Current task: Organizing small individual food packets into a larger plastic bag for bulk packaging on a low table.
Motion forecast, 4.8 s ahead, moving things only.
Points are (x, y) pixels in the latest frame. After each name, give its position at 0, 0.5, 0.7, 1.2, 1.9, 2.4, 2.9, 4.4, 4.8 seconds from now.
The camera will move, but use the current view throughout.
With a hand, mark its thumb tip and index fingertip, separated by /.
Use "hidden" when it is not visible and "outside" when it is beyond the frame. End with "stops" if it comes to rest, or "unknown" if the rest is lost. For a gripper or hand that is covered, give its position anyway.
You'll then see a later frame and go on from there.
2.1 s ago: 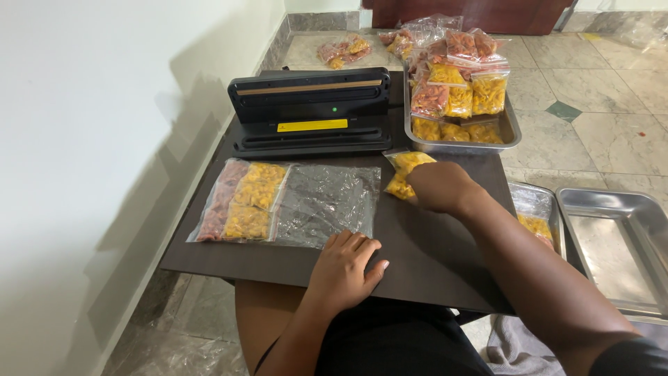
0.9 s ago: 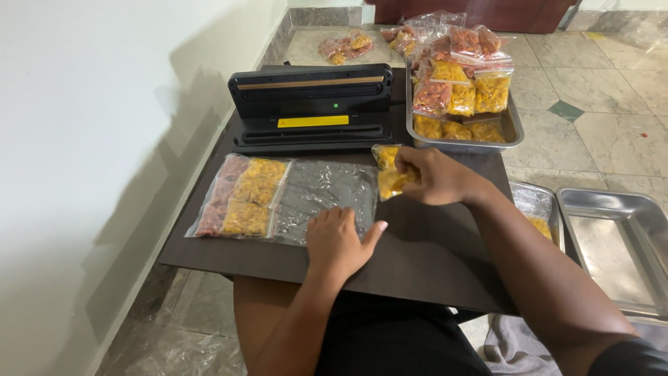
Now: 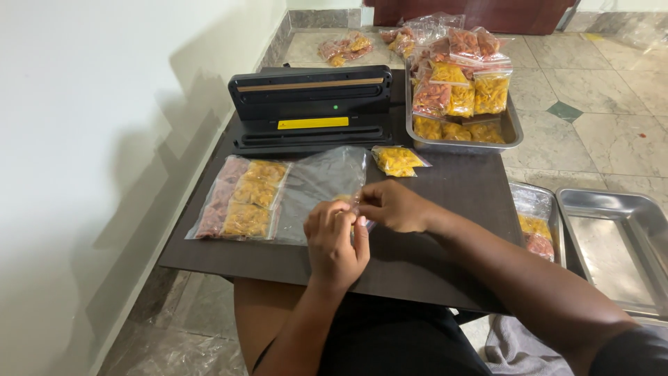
large clear plastic bag: (284, 198) (305, 213) (326, 226) (336, 238) (345, 241) (289, 213) (292, 215) (300, 218) (348, 241)
small yellow food packet: (345, 205) (318, 229) (323, 254) (317, 264) (320, 263) (266, 233) (267, 234) (276, 242) (324, 268)
small yellow food packet: (397, 159) (397, 159) (397, 159) (397, 159) (397, 159) (397, 159) (395, 160) (326, 232) (327, 233)
left hand: (361, 217)/(354, 226) (395, 238)/(389, 240) (429, 253)/(423, 246) (450, 272)/(446, 264) (321, 286)/(305, 239) (266, 251)/(252, 216) (277, 248)/(255, 209) (387, 243)/(376, 263) (462, 283)/(453, 282)
right hand: (355, 212)/(355, 213) (353, 239)/(341, 237) (339, 245)/(328, 241) (350, 259)/(336, 249) (337, 279)/(323, 236) (377, 243)/(381, 248) (399, 179)/(407, 158) (353, 243)/(345, 237) (337, 243)/(344, 242)

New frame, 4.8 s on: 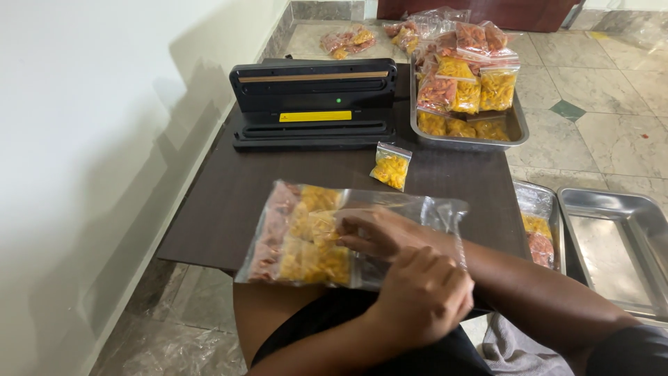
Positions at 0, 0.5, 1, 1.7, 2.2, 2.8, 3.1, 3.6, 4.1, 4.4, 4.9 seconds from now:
large clear plastic bag: (350, 238) (360, 242) (352, 243) (293, 216) (294, 218) (295, 217) (295, 217) (289, 214) (297, 215) (294, 215) (306, 227)
small yellow food packet: (326, 265) (334, 266) (327, 271) (265, 237) (262, 239) (266, 237) (266, 237) (262, 236) (279, 240) (281, 241) (292, 254)
small yellow food packet: (329, 230) (331, 230) (331, 236) (277, 210) (278, 211) (278, 209) (278, 209) (277, 209) (288, 210) (289, 212) (297, 224)
small yellow food packet: (390, 168) (390, 168) (390, 168) (390, 168) (395, 175) (385, 178) (397, 155) (363, 226) (342, 194) (338, 215) (343, 229)
left hand: (464, 283)/(455, 283) (448, 307)/(414, 304) (329, 293)/(308, 264) (240, 253)/(240, 226) (242, 255)/(237, 225) (267, 249)/(263, 234) (359, 278)/(320, 275) (351, 252)/(344, 260) (375, 248)/(367, 267) (376, 245)/(369, 261) (400, 250)/(393, 268)
right hand: (338, 241)/(344, 240) (350, 228)/(347, 224) (337, 257)/(318, 216) (377, 217)/(392, 224) (408, 181)/(385, 153) (392, 194)/(372, 167) (400, 174)/(408, 159) (369, 240)/(373, 235) (353, 224)/(346, 221) (356, 220)/(338, 211) (357, 224)/(351, 221)

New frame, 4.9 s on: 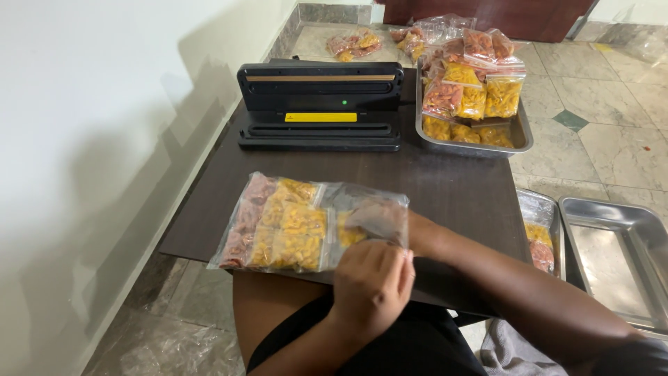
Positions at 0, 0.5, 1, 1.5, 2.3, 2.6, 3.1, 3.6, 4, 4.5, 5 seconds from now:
large clear plastic bag: (313, 226) (357, 238) (355, 231) (350, 227) (337, 222) (334, 219) (317, 206) (300, 200) stops
small yellow food packet: (299, 252) (335, 267) hidden hidden hidden hidden hidden hidden hidden hidden hidden
small yellow food packet: (305, 221) (334, 233) hidden hidden hidden hidden hidden hidden hidden hidden hidden
small yellow food packet: (350, 229) (334, 204) (335, 200) (332, 197) (326, 190) (325, 187) (314, 177) (294, 172) stops
left hand: (406, 251)/(398, 269) (464, 294)/(450, 309) (367, 252)/(361, 236) (326, 252)/(325, 232) (312, 248)/(312, 218) (306, 243)/(309, 214) (286, 226)/(293, 199) (265, 221)/(271, 194) (341, 247)/(314, 219) (384, 236)/(366, 249) (366, 248)/(365, 265)
right hand: (361, 225)/(354, 222) (361, 225)/(347, 211) (350, 222)/(338, 202) (339, 232)/(330, 193) (345, 239)/(331, 205) (346, 238)/(336, 203) (350, 250)/(337, 214) (363, 255)/(360, 197) (388, 203)/(382, 160) (385, 174)/(379, 169) (380, 194)/(376, 160)

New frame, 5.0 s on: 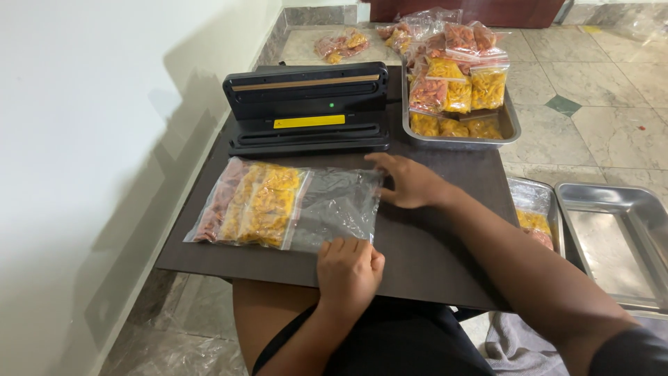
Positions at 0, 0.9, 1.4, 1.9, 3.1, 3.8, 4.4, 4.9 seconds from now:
left hand: (361, 250)/(361, 267) (349, 250)/(337, 230) (270, 223)/(269, 211) (259, 219)/(255, 200) (271, 223)/(273, 205) stops
right hand: (373, 195)/(367, 161) (360, 204)/(348, 173) (357, 200)/(353, 190) (344, 247)/(366, 243) (368, 210)/(362, 191) stops

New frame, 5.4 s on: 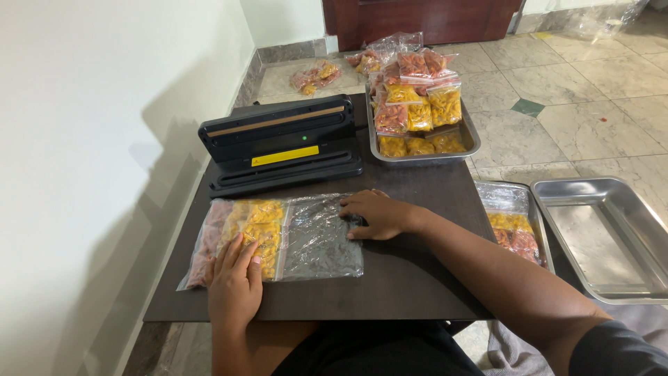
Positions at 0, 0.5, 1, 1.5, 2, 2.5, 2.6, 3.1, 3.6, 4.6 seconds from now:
small pink meat packet: (391, 118) (391, 118) (391, 118) (391, 118) (391, 118) (384, 115) (363, 145) (356, 243) stops
right hand: (348, 237)/(338, 215) (344, 232)/(337, 211) (394, 111)/(391, 82) (412, 109)/(416, 106) (416, 120)/(424, 100) (384, 140)/(385, 112) (361, 168)/(363, 139) (369, 105)/(375, 71) (404, 103)/(400, 78) (422, 96)/(427, 77)

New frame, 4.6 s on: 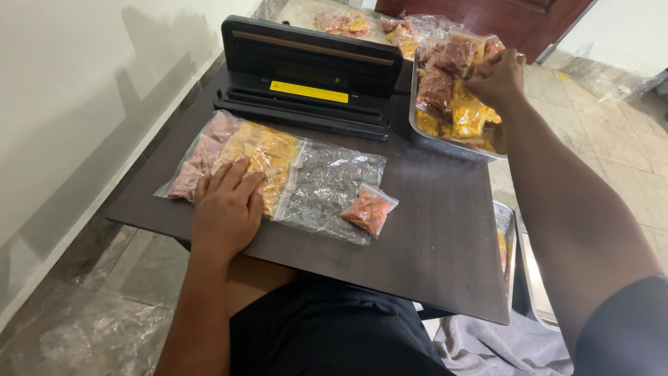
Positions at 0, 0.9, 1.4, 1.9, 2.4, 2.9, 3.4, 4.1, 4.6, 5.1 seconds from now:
small pink meat packet: (369, 210) (369, 210) (355, 215) (374, 183) (395, 196) (398, 205) (388, 192) (326, 177) stops
bunch of pink meat packets: (487, 65) (405, 188) (437, 178) stops
right hand: (478, 84)/(491, 66) (392, 172)/(403, 168) (368, 223)/(358, 203) (368, 194)/(373, 176) (390, 169)/(395, 169) (373, 189)/(370, 177) (388, 213)/(380, 183) (349, 207)/(345, 188) (349, 208)/(343, 187) (355, 190)/(360, 180)

